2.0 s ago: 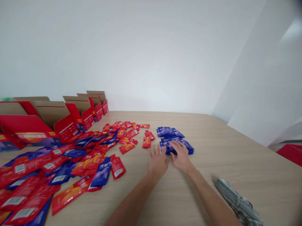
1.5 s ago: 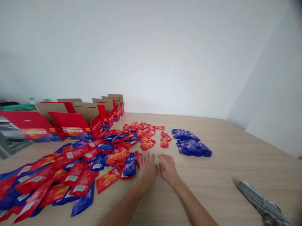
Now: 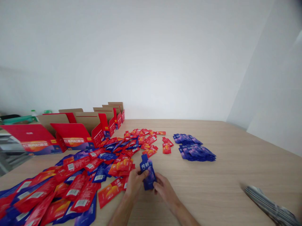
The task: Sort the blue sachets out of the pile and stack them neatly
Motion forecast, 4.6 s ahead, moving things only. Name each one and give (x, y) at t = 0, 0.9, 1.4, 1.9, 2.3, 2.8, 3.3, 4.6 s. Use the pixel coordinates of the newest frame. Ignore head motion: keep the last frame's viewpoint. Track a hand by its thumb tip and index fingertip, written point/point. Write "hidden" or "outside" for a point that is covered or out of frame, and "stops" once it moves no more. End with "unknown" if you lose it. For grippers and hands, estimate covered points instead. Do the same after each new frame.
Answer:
blue sachet: (148, 173) (158, 180) (160, 178) (164, 179) (165, 174) (173, 175) stops
red sachet: (145, 169) (145, 169) (145, 169) (143, 169) (136, 168) (133, 167) (136, 176) (136, 176)
left hand: (150, 170)/(150, 171) (153, 170)/(155, 178) (154, 171)/(157, 175) (153, 178)/(154, 179) (145, 177)/(145, 174) (139, 175)/(140, 171) (134, 158)/(136, 156) (127, 151)/(130, 152)
right hand: (152, 180)/(149, 178) (162, 170)/(161, 179) (165, 168)/(161, 173) (169, 172)/(169, 172) (164, 188)/(161, 176) (159, 179)/(157, 172) unknown

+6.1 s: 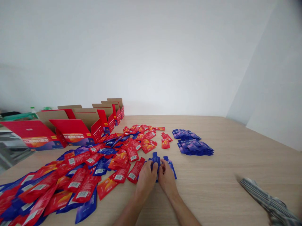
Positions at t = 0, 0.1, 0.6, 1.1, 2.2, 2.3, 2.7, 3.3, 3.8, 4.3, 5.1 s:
blue sachet: (156, 164) (157, 163) (156, 167) (162, 168) (164, 167) (164, 168) (164, 164) (164, 167) (165, 165) stops
blue sachet: (149, 162) (144, 171) (144, 171) (144, 171) (148, 164) (149, 164) (152, 163) (157, 167) (158, 163) (158, 164) (158, 166)
left hand: (154, 164)/(155, 163) (157, 163)/(156, 161) (154, 166)/(150, 158) (161, 176)/(159, 167) (154, 175)/(154, 163) (151, 174)/(152, 164) (155, 165)/(154, 162) (159, 180)/(159, 164) (163, 176)/(164, 165) (164, 177)/(166, 166) (139, 171)/(142, 163)
right hand: (161, 166)/(159, 160) (160, 166)/(158, 161) (168, 174)/(164, 163) (170, 180)/(167, 168) (173, 181)/(168, 168) (173, 181)/(168, 168) (160, 180)/(157, 168) (171, 178)/(166, 167) (174, 179)/(168, 166) (175, 177)/(169, 167) (144, 168)/(138, 163)

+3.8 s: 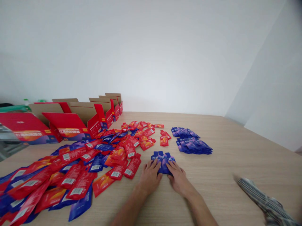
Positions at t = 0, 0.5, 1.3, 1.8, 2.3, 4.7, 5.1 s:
blue sachet: hidden hidden hidden hidden hidden (112, 164) (123, 163)
left hand: (161, 174)/(162, 163) (162, 175)/(164, 164) (137, 169)/(139, 160) (101, 165)/(101, 158) stops
right hand: (172, 177)/(166, 164) (173, 175)/(167, 165) (141, 166)/(136, 160) (109, 165)/(108, 164) (112, 170)/(109, 164) (120, 173)/(120, 160) (129, 165)/(130, 155)

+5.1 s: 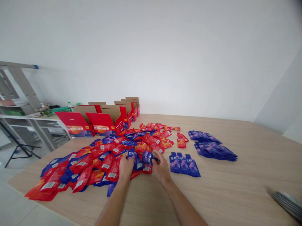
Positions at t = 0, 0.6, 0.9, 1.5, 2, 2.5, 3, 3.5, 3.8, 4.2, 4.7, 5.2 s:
blue sachet: (175, 163) (175, 163) (175, 163) (175, 163) (175, 163) (175, 163) (177, 162) (178, 163) (179, 163) (179, 162) (181, 163) (182, 159)
blue sachet: (148, 158) (165, 163) (169, 163) (169, 173) (170, 161) (170, 160) (172, 161) (173, 160) (173, 161) (174, 160) stops
right hand: (153, 160)/(153, 151) (171, 159)/(168, 156) (172, 162)/(171, 167) (170, 162)/(169, 167) (178, 164)/(176, 160) (181, 176)/(177, 163) (182, 174)/(178, 164) (185, 175)/(183, 162) (185, 177)/(185, 163) (187, 177)/(185, 163) (189, 178)/(185, 163) (174, 169)/(169, 160)

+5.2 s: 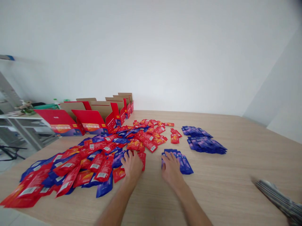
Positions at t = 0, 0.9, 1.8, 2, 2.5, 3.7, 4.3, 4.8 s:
blue sachet: (126, 154) (154, 155) (160, 159) stops
blue sachet: (118, 159) (118, 159) (118, 159) (118, 159) (118, 159) (120, 153) (152, 156) (155, 157)
left hand: (137, 158)/(136, 153) (149, 157)/(148, 152) (161, 168)/(159, 158) (161, 169)/(161, 160) (162, 169)/(161, 159) (129, 153)/(131, 153) (154, 162)/(157, 157) (160, 172)/(162, 161)
right hand: (166, 165)/(162, 157) (159, 158)/(159, 156) (171, 170)/(167, 159) (169, 172)/(167, 159) (169, 171)/(165, 160) (162, 168)/(160, 161) (163, 167)/(161, 161) (166, 170)/(164, 161)

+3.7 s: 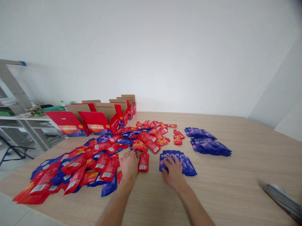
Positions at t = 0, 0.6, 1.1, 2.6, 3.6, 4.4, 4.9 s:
blue sachet: (189, 165) (189, 165) (189, 165) (193, 169) (191, 172) stops
blue sachet: (183, 163) (183, 163) (183, 163) (186, 164) (185, 170) stops
blue sachet: (177, 157) (177, 157) (177, 157) (180, 163) (178, 169) stops
blue sachet: (171, 156) (171, 156) (171, 156) (175, 163) (172, 168) stops
blue sachet: (164, 161) (164, 161) (164, 161) (169, 162) (166, 167) stops
blue sachet: (124, 153) (155, 157) (159, 158) (161, 163) (157, 167) stops
blue sachet: (109, 186) (109, 186) (109, 186) (109, 186) hidden (106, 174) (110, 168)
blue sachet: hidden hidden hidden hidden hidden (109, 176) (115, 167)
left hand: (133, 154)/(135, 154) (158, 163)/(160, 158) (163, 173)/(165, 162) (171, 180)/(175, 170) (113, 175)/(112, 167) (99, 183)/(107, 173) (107, 177)/(111, 170)
right hand: (165, 170)/(163, 162) (167, 168)/(164, 162) (170, 171)/(167, 162) (177, 177)/(175, 165) (124, 185)/(119, 180) (111, 187)/(108, 182) (118, 174)/(117, 168)

